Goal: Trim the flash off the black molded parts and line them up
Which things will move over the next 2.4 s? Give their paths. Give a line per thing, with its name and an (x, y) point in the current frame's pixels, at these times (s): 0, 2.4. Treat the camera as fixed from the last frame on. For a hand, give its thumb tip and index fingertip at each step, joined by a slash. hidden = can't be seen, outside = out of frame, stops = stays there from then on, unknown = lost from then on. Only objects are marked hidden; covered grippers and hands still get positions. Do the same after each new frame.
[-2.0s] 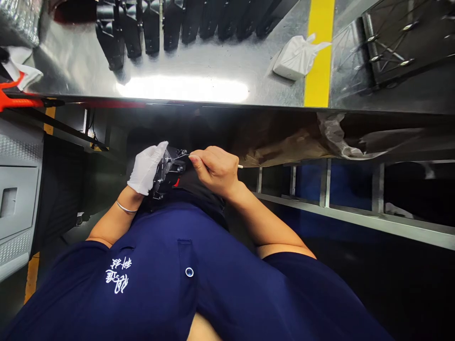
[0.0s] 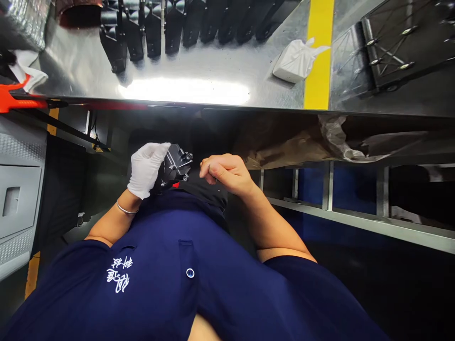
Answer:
left hand: (169, 143)/(167, 154) (168, 139)/(171, 140)

